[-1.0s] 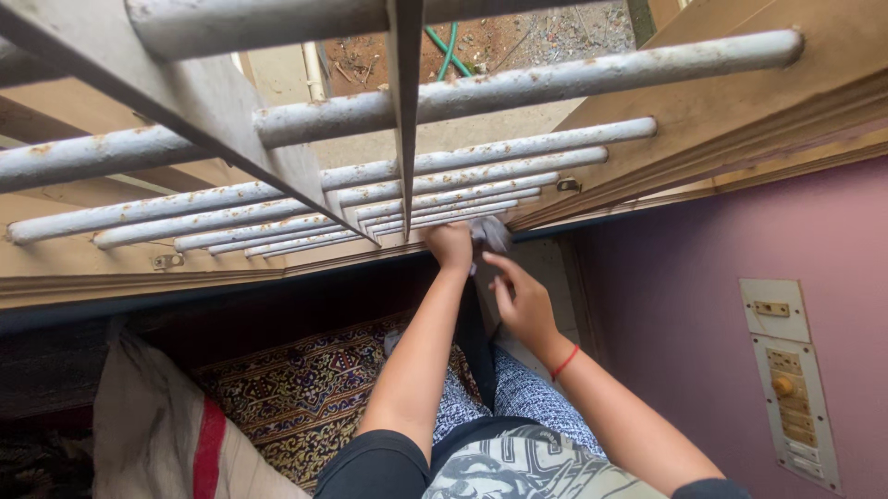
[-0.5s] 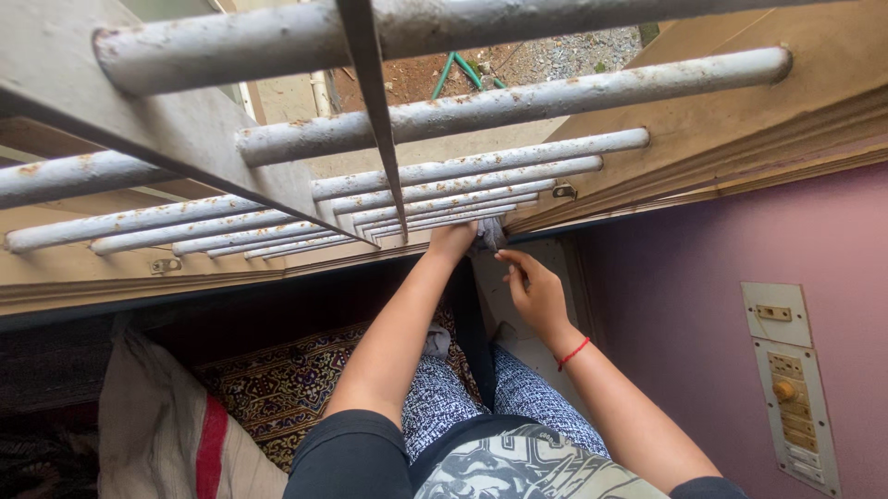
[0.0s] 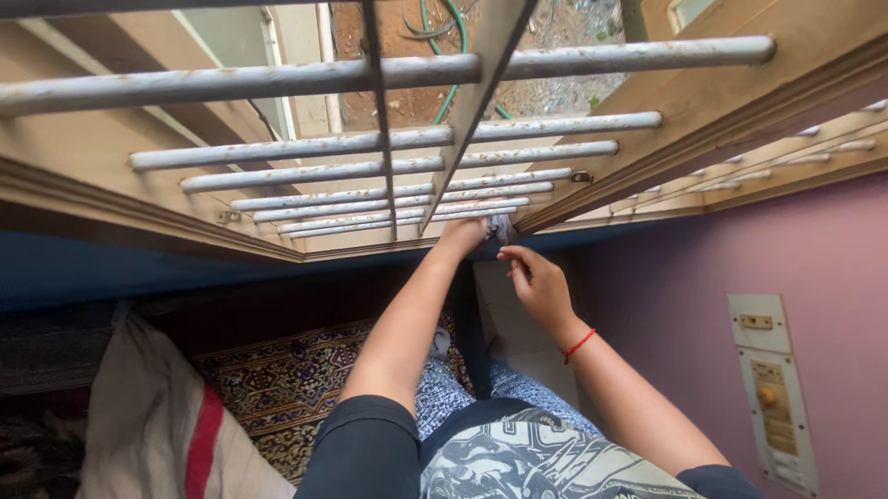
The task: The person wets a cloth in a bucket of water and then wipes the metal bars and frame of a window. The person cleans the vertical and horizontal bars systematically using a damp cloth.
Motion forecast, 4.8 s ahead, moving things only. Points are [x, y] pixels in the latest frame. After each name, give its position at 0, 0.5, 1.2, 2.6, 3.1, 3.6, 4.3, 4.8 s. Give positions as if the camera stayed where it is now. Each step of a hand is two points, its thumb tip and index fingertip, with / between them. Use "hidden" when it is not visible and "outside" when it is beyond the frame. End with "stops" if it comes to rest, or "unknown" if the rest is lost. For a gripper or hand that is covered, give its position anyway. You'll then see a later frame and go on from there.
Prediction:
grey cleaning cloth: [499, 229] [503, 282] [534, 213] hidden [580, 257] [572, 258] [582, 217] [481, 252]
left hand: [485, 210]/[487, 203] [499, 286]/[504, 284] [548, 221]/[542, 183] [556, 225]/[544, 196] [576, 230]/[565, 173] [579, 228]/[562, 178] [587, 230]/[564, 154] [568, 209]/[554, 154]
right hand: [514, 261]/[505, 247] [530, 271]/[523, 259] [596, 257]/[595, 241] [640, 211]/[654, 192] [638, 196]/[655, 192] stops

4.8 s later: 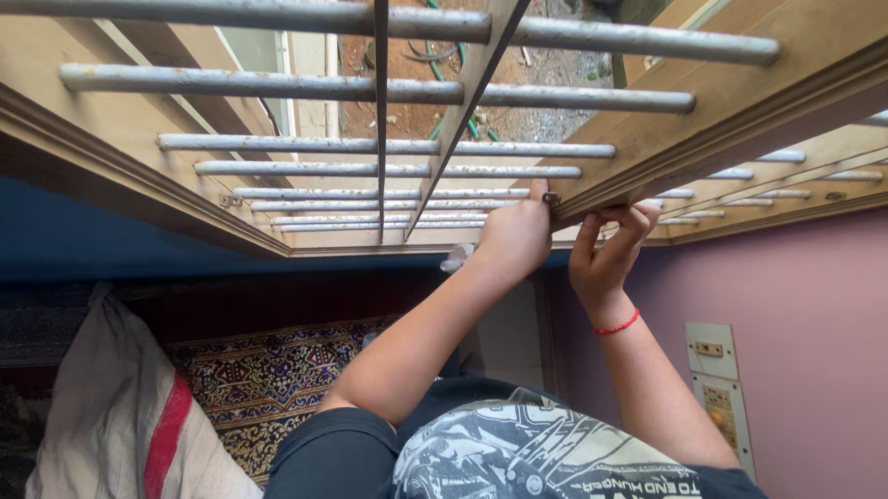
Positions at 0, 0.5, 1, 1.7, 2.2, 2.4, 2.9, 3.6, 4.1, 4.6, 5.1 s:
grey cleaning cloth: [459, 258] [537, 277] [540, 269] [549, 267] [545, 263] [530, 244] [566, 221] [531, 224] [530, 209] [527, 209] [538, 198]
left hand: [539, 226]/[531, 176] [545, 256]/[541, 186] [546, 277]/[542, 203] [555, 287]/[545, 211] [476, 275]/[469, 243] [485, 256]/[473, 229] [574, 211]/[553, 189] [528, 180]/[540, 165] [522, 164]/[522, 158] [533, 172]/[534, 163] [530, 187]/[549, 159]
right hand: [595, 213]/[607, 211] [593, 216]/[606, 211] [579, 223]/[600, 216] [568, 238]/[581, 218] [642, 254]/[623, 255] [624, 251]/[623, 250] [591, 246]/[596, 228] [553, 247]/[571, 200] [538, 238]/[559, 191] [544, 232]/[554, 191] [538, 221]/[548, 184]

